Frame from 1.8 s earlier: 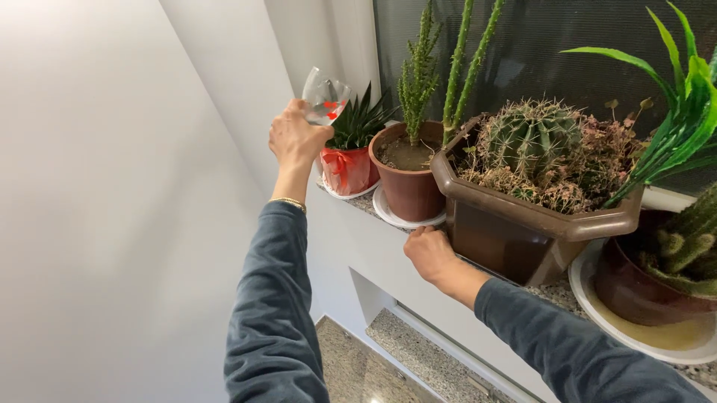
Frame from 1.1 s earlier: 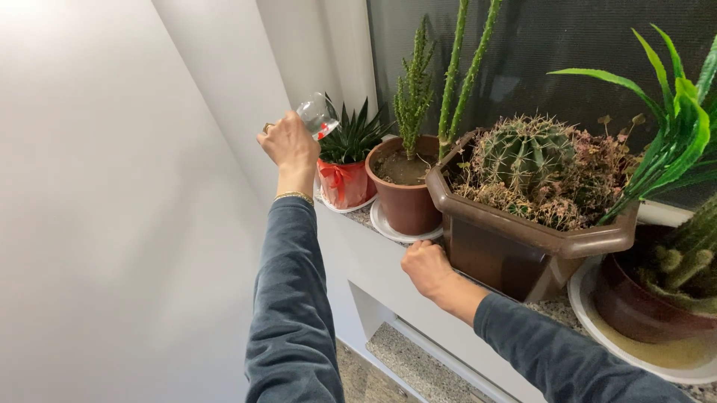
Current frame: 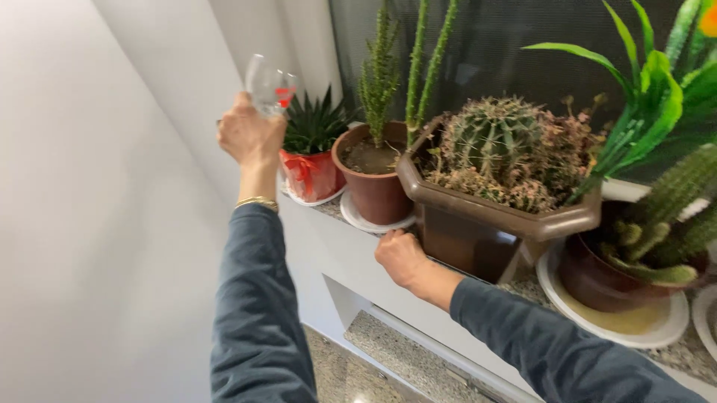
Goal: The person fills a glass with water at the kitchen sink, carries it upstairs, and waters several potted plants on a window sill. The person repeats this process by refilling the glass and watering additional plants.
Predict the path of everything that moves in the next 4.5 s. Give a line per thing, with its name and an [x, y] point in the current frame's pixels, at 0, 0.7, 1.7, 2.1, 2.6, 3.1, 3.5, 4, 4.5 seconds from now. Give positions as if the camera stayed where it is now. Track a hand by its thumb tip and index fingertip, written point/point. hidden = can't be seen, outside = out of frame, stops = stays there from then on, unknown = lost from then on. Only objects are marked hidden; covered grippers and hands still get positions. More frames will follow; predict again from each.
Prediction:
clear drinking glass with red hearts: [270, 87] [411, 125] [481, 90] [546, 94] [549, 64] [547, 53] [542, 58] [557, 66] [510, 91]
left hand: [270, 116]/[255, 109] [386, 166]/[372, 134] [457, 145]/[434, 99] [488, 141]/[496, 94] [497, 107]/[496, 71] [490, 89]/[497, 60] [491, 83]/[498, 55] [510, 80]/[524, 25] [482, 134]/[464, 94]
right hand: [392, 244]/[391, 245] [396, 242]/[393, 243] [404, 298]/[403, 275] [454, 364]/[449, 338] [607, 350]/[600, 333] [622, 236]/[615, 221] [603, 235]/[601, 221] [600, 247]/[602, 230] [603, 341]/[593, 314]

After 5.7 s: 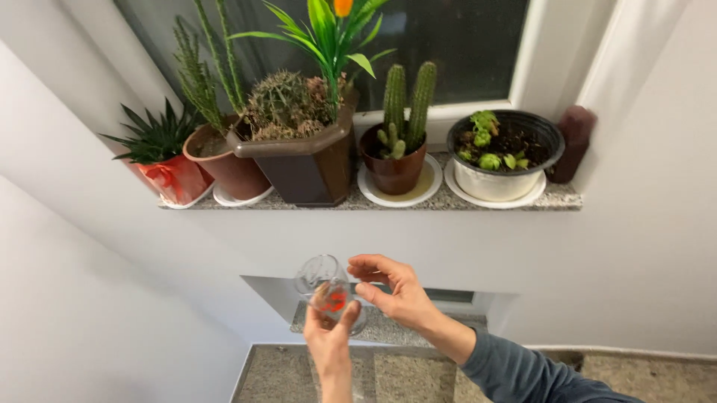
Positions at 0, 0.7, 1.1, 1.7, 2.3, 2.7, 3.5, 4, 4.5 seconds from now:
clear drinking glass with red hearts: [326, 289] [355, 310] [291, 348] outside outside outside outside outside outside
left hand: [355, 304]/[333, 286] [383, 319]/[353, 306] [332, 341]/[286, 340] outside outside outside outside outside outside
right hand: [357, 287]/[351, 264] [384, 306]/[369, 283] [332, 372]/[287, 320] outside outside outside outside outside outside

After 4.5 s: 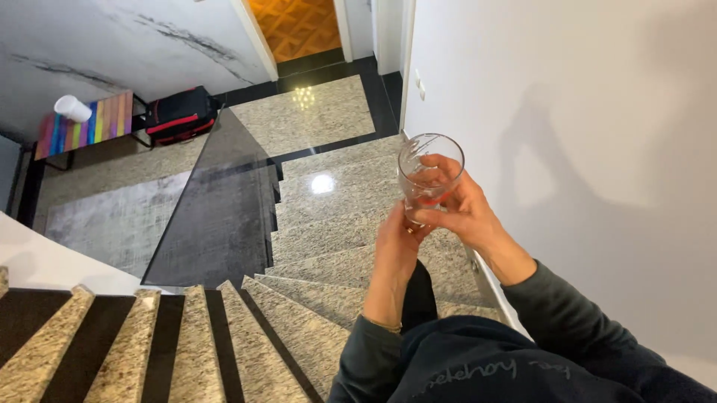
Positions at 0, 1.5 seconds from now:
clear drinking glass with red hearts: [429, 176] [351, 99]
left hand: [399, 202]/[413, 196] [338, 123]/[346, 119]
right hand: [415, 221]/[425, 159] [357, 111]/[346, 88]

